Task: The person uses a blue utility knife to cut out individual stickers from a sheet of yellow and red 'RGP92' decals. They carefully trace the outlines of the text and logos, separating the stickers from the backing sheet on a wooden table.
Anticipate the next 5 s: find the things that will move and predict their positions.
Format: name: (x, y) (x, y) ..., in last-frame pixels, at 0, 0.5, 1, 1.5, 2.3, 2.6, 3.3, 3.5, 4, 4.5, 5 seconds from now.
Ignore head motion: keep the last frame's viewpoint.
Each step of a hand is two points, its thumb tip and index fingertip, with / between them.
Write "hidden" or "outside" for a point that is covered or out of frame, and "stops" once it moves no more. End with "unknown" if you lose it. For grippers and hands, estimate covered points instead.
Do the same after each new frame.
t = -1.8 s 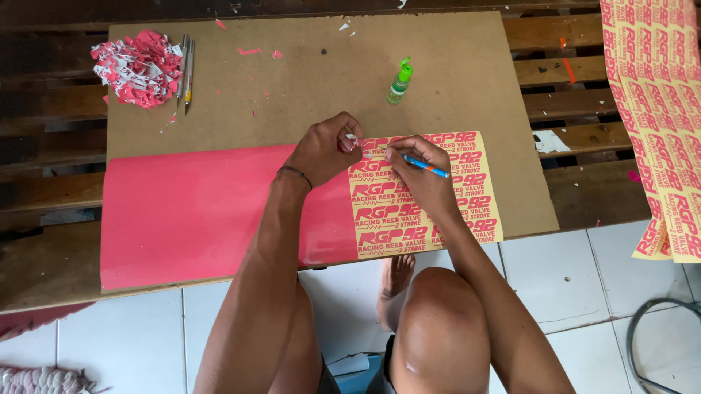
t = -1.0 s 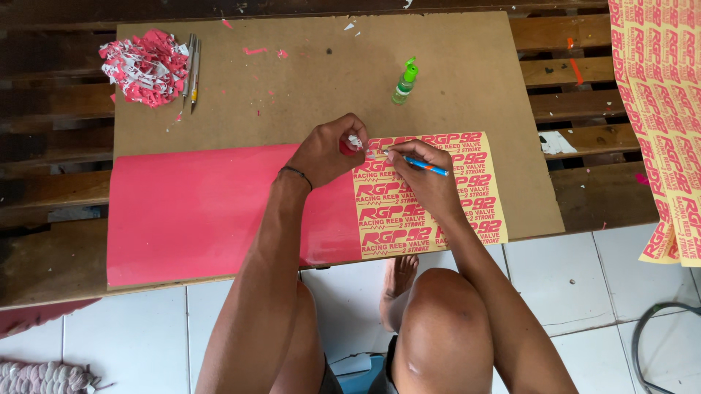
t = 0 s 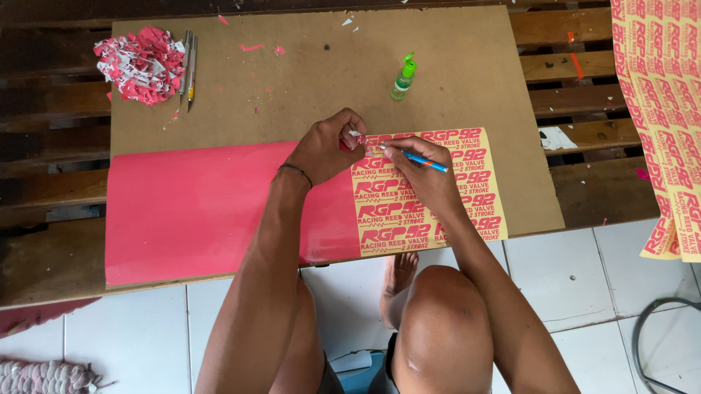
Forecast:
small wad of pink and white vinyl scraps: (353, 137) (352, 136) (352, 138) (351, 139) (343, 135) (341, 135) (336, 133) stops
left hand: (368, 151)/(363, 136) (361, 152)/(361, 138) (361, 153)/(362, 138) (358, 154)/(360, 139) (345, 148)/(351, 135) (344, 148)/(349, 135) (344, 139)/(348, 137) (343, 134)/(348, 137) (343, 130)/(345, 134) (352, 140)/(338, 138) (343, 141)/(337, 135)

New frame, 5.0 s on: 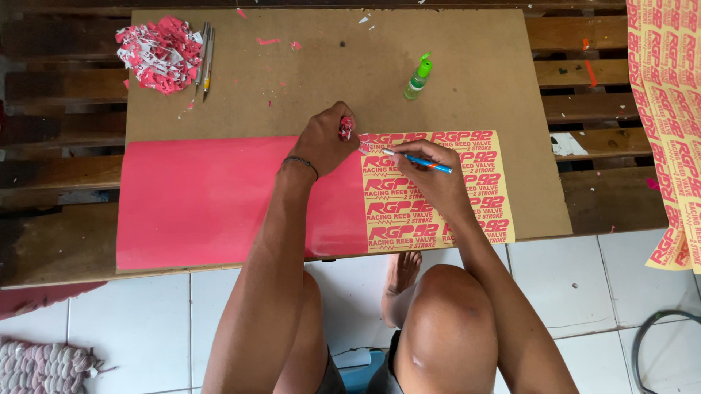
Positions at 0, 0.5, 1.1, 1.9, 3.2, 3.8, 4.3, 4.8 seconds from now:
blue utility knife: (421, 161) (421, 161) (415, 161) (414, 161) (418, 162) (415, 167) (416, 166) (488, 140)
small wad of pink and white vinyl scraps: (346, 127) (343, 126) (341, 126) (338, 123) (272, 64) (138, 56) hidden hidden
left hand: (355, 138)/(349, 131) (347, 134)/(348, 128) (343, 135)/(347, 126) (334, 125)/(341, 120) (275, 60)/(265, 32) (163, 71)/(134, 52) (153, 62)/(121, 55) (363, 42)/(348, 25)
right hand: (394, 159)/(391, 149) (396, 159)/(391, 147) (392, 159)/(388, 148) (390, 162)/(386, 150) (396, 162)/(393, 151) (394, 168)/(389, 159) (394, 169)/(390, 157) (483, 126)/(476, 122)

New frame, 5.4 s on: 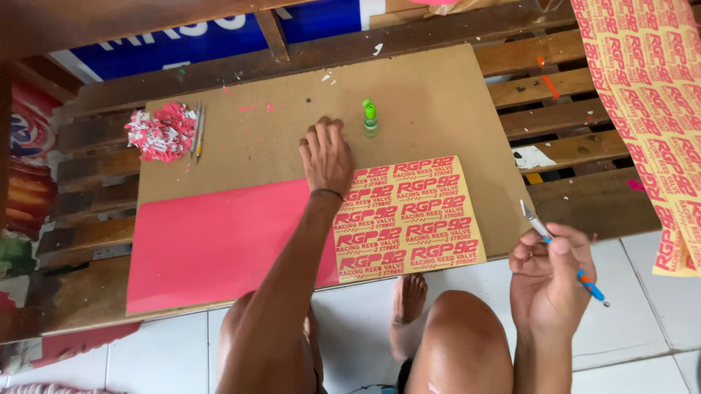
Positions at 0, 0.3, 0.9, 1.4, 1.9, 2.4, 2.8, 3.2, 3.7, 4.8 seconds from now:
blue utility knife: (565, 256) (514, 240) (386, 184) (387, 187) (386, 186) (387, 187) (386, 186) (385, 186) (391, 184) (159, 121)
left hand: (342, 141)/(338, 128) (335, 129)/(325, 123) (343, 189)/(339, 178) (342, 188)/(338, 182) (342, 190)/(337, 182) (343, 190)/(338, 182) (343, 189)/(338, 181) (343, 190)/(337, 182) (348, 184)/(336, 182) (353, 192)/(353, 176)
right hand: (558, 243)/(552, 227) (481, 226)/(478, 214) (357, 183)/(356, 180) (362, 187)/(359, 184) (359, 185)/(357, 182) (360, 184)/(358, 182) (359, 186)/(357, 181) (359, 185)/(356, 181) (362, 178)/(361, 174) (138, 127)/(135, 127)

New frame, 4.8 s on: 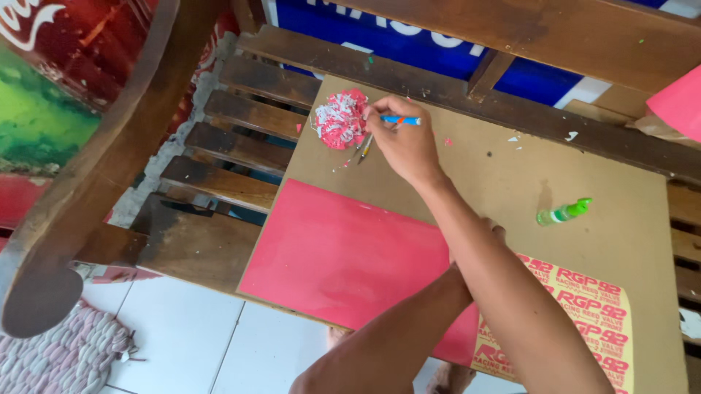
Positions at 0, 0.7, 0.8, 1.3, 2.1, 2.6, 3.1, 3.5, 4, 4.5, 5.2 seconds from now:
blue utility knife: (394, 119) (583, 309) (636, 329) (655, 382) (583, 352) (581, 349) (585, 350) (567, 345) (571, 343) (553, 342) (548, 339)
left hand: (502, 258)/(498, 239) (458, 220)/(453, 220) (463, 226)/(448, 234) (484, 296)/(486, 284) (504, 328)/(510, 321) (512, 331)/(515, 321) (515, 328)/(515, 324) (502, 324)/(506, 321) (506, 328)/(505, 325) (477, 310)/(475, 311) (480, 323)/(480, 317)
right hand: (370, 114)/(365, 112) (565, 296)/(552, 284) (618, 304)/(600, 286) (628, 370)/(620, 348) (549, 345)/(545, 339) (547, 345)/(541, 339) (549, 341)/(542, 336) (536, 340)/(530, 336) (539, 339)/(530, 333) (520, 338)/(514, 331) (516, 338)/(508, 330)

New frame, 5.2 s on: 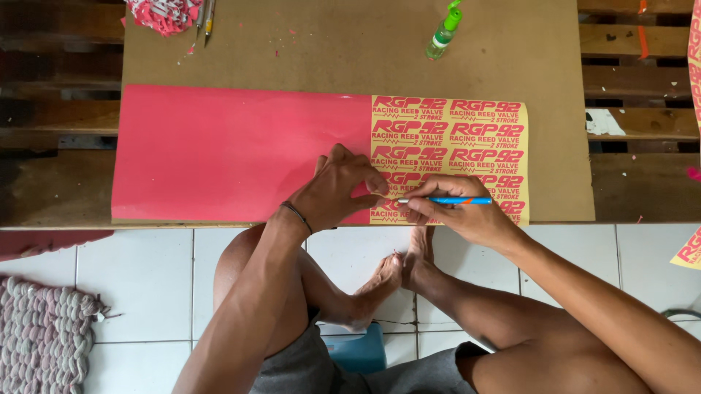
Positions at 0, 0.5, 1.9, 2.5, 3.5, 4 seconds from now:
blue utility knife: (446, 200) (440, 181) (476, 181) (483, 182) (486, 182) (491, 181)
left hand: (379, 203)/(379, 197) (368, 160)/(371, 159) (413, 172)/(415, 163) (419, 175)/(416, 173) (419, 176)/(415, 174) (428, 174)/(431, 168)
right hand: (411, 208)/(406, 202) (410, 183)/(404, 179) (445, 182)/(438, 177) (449, 182)/(441, 178) (451, 184)/(445, 178) (456, 185)/(453, 181)

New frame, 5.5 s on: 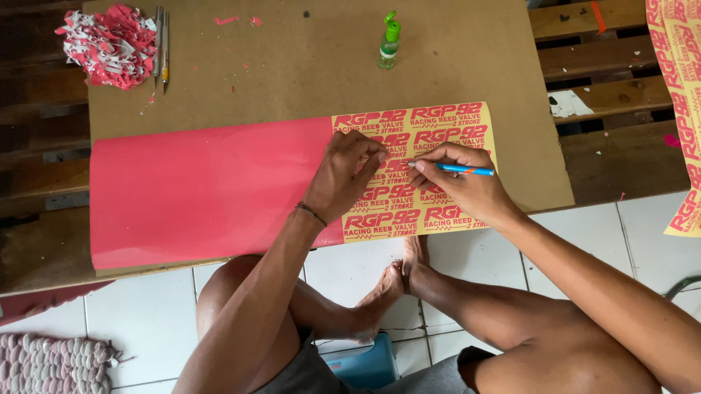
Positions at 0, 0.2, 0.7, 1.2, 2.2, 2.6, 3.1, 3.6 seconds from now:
blue utility knife: (451, 167) (451, 168) (449, 171) (434, 165) (432, 163) (402, 168) (400, 168) (398, 145)
left hand: (383, 155)/(388, 156) (383, 158)/(386, 151) (387, 167)/(386, 162) (362, 152)/(363, 150) (366, 158)/(364, 158) (340, 156)/(338, 153) (345, 170)/(342, 158) (334, 130)/(336, 128)
right hand: (419, 168)/(412, 163) (419, 169)/(414, 164) (417, 174)/(411, 166) (402, 169)/(396, 163) (397, 164)/(393, 158) (373, 174)/(367, 169) (370, 172)/(362, 170) (367, 147)/(362, 141)

